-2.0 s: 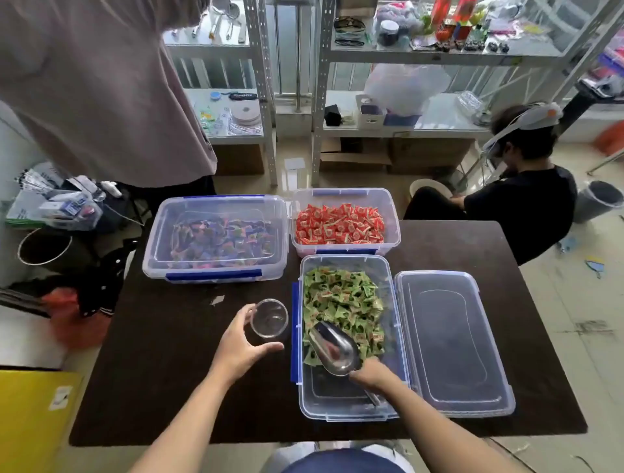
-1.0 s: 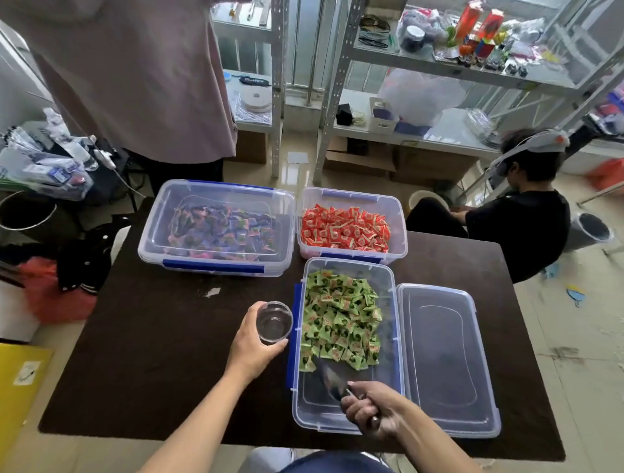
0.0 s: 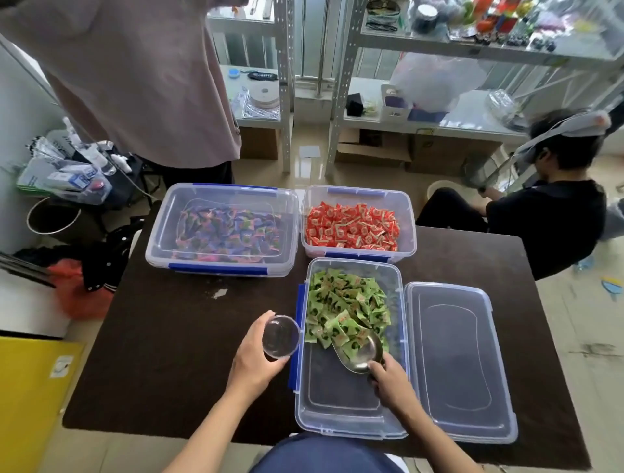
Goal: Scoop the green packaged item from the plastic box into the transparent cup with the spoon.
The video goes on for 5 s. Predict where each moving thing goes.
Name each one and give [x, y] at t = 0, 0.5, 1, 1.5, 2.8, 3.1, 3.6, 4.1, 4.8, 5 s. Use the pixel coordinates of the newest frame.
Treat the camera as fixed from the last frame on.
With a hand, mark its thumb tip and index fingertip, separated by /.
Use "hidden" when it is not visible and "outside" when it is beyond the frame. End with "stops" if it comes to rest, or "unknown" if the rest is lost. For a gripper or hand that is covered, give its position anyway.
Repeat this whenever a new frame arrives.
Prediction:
metal scoop: [359, 352] [318, 350] [345, 355] [367, 364] [360, 358] [319, 360] [319, 347] [346, 375] [338, 336] [347, 348]
small transparent cup: [280, 337] [285, 343] [281, 345] [284, 339] [283, 344] [279, 350] [280, 351] [280, 349] stops
left hand: [290, 358]/[274, 313] [300, 360]/[283, 314] [293, 368]/[276, 324] [295, 361]/[278, 318] [293, 369]/[277, 324] [292, 376]/[279, 329] [289, 375]/[274, 330] [290, 374]/[274, 331] stops
right hand: [370, 366]/[366, 367] [335, 356]/[346, 345] [362, 372]/[364, 377] [361, 382]/[366, 385] [375, 379]/[365, 359] [338, 361]/[334, 355] [336, 348]/[342, 328] [363, 387]/[360, 401] [350, 350]/[344, 340] [362, 361]/[355, 341]

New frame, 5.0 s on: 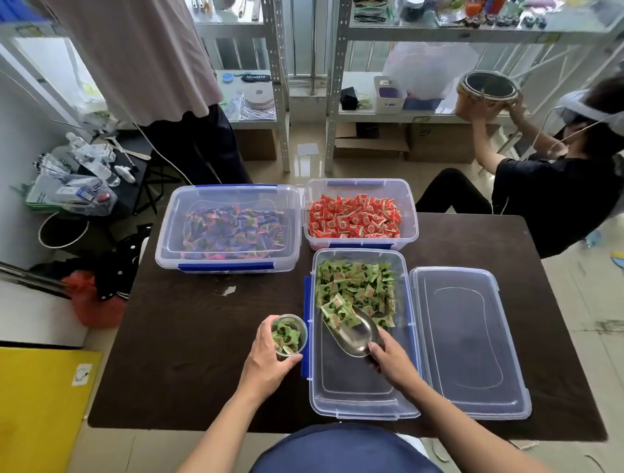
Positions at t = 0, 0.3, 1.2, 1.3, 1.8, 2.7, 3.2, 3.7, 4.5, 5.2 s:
metal scoop: [356, 334] [343, 343] [319, 348] [323, 346] [375, 366] [383, 324] [367, 349] [312, 348] [348, 323] [380, 333]
right hand: [371, 344]/[363, 326] [370, 348]/[356, 330] [333, 342]/[342, 334] [342, 344]/[346, 345] [376, 370]/[372, 376] [383, 333]/[377, 338] [384, 363]/[378, 366] [328, 344]/[339, 344] [367, 327]/[376, 318] [396, 344]/[406, 336]

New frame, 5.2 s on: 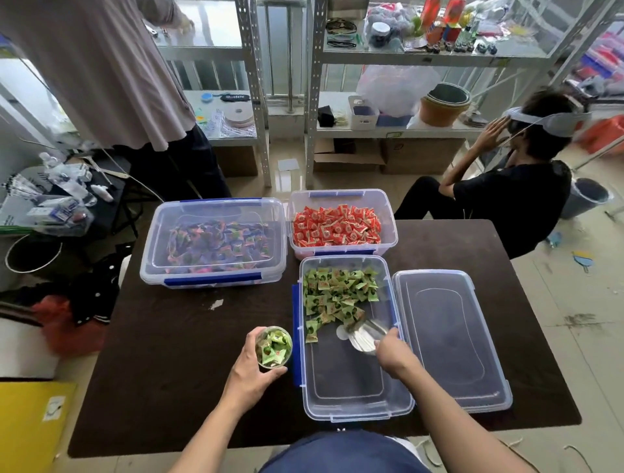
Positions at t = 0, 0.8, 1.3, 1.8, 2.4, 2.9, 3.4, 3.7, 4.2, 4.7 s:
metal scoop: [367, 335] [352, 319] [354, 337] [302, 353] [336, 335] [367, 331] [367, 303] [362, 294] [363, 311] [358, 338]
right hand: [383, 345]/[391, 337] [360, 330]/[354, 337] [374, 352]/[366, 351] [314, 353]/[325, 348] [357, 341]/[356, 352] [368, 343]/[363, 349] [368, 311]/[362, 315] [367, 304]/[356, 308] [371, 326]/[364, 323] [374, 353]/[368, 363]

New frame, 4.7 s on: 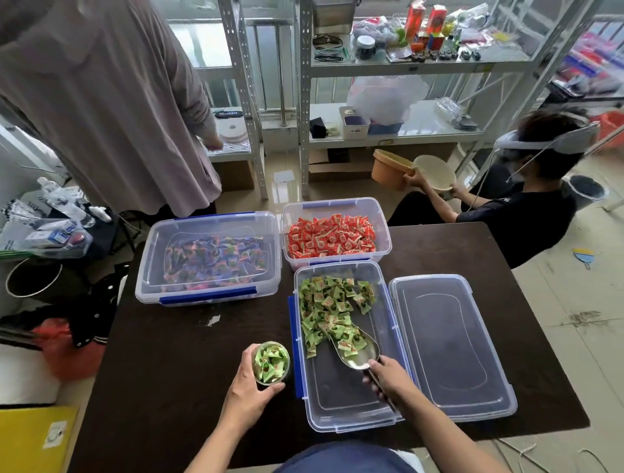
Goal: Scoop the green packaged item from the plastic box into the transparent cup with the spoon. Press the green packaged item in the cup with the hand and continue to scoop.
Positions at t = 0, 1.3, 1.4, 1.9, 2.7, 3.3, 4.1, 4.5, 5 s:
metal scoop: [356, 348] [283, 363] [281, 361] [283, 352] [306, 347] [351, 356] [338, 330] [331, 319] [345, 328]
left hand: [284, 388]/[263, 347] [280, 390]/[263, 341] [278, 390]/[256, 339] [272, 402]/[277, 354] [256, 415]/[270, 374] [275, 379]/[286, 346] [282, 376]/[285, 346] [268, 405]/[281, 377] [276, 394]/[281, 375]
right hand: [372, 363]/[367, 373] [313, 349]/[308, 343] [309, 345]/[304, 342] [307, 337]/[304, 334] [329, 344]/[320, 312] [370, 361]/[377, 364] [346, 342]/[341, 350] [336, 329]/[332, 334] [356, 341]/[352, 347]

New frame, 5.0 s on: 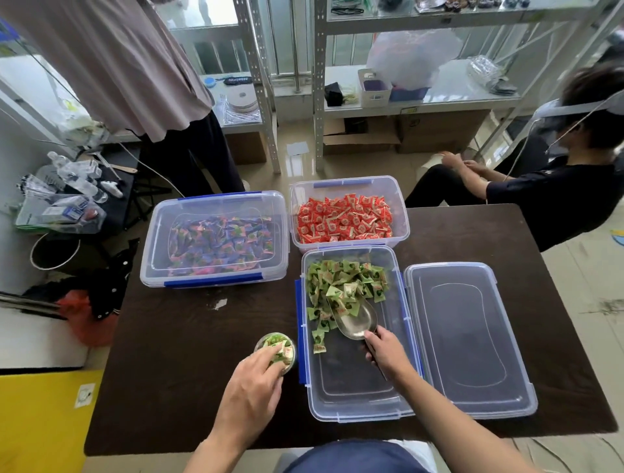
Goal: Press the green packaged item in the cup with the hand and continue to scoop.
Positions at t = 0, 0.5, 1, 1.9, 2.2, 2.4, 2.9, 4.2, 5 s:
metal scoop: [355, 320] [343, 341] [299, 365] [372, 367] [368, 353] [361, 332] [342, 303] [330, 349] [289, 358]
left hand: [280, 388]/[286, 368] [292, 375]/[264, 337] [289, 387]/[255, 340] [276, 392]/[277, 363] [278, 368]/[280, 341] [277, 375]/[278, 345] [269, 397]/[283, 392] [256, 370]/[258, 338] [265, 383]/[264, 342]
right hand: [366, 333]/[362, 339] [368, 353]/[357, 353] [322, 364]/[325, 352] [391, 374]/[397, 377] [390, 371]/[385, 378] [372, 349]/[368, 359] [348, 319]/[339, 325] [359, 362]/[349, 363] [298, 364]/[302, 328]

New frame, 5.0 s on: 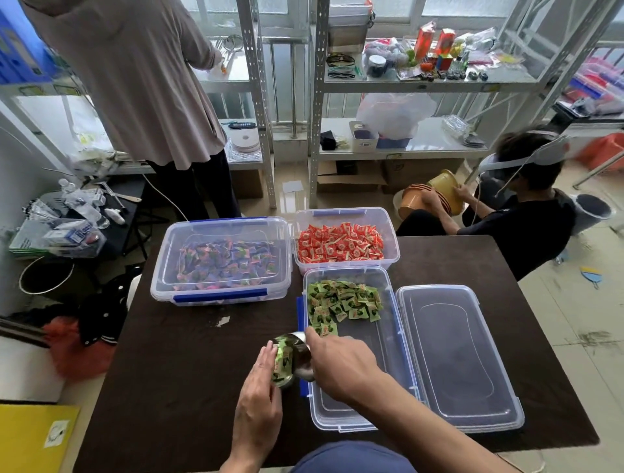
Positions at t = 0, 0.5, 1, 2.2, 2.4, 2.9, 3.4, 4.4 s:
metal scoop: [298, 356] [317, 349] [351, 347] [349, 307] [349, 307] [356, 319] [329, 354] [308, 369]
left hand: [271, 388]/[272, 346] [261, 407]/[269, 353] [278, 413]/[281, 374] [287, 389]/[270, 340] [288, 387]/[273, 339] [287, 384]/[271, 336] [296, 388]/[263, 330] [266, 401]/[265, 354]
right hand: [307, 361]/[309, 330] [330, 350]/[324, 324] [369, 357]/[369, 368] [351, 320]/[347, 335] [354, 320]/[353, 327] [365, 336]/[368, 347] [350, 364]/[352, 375] [326, 373]/[321, 371]

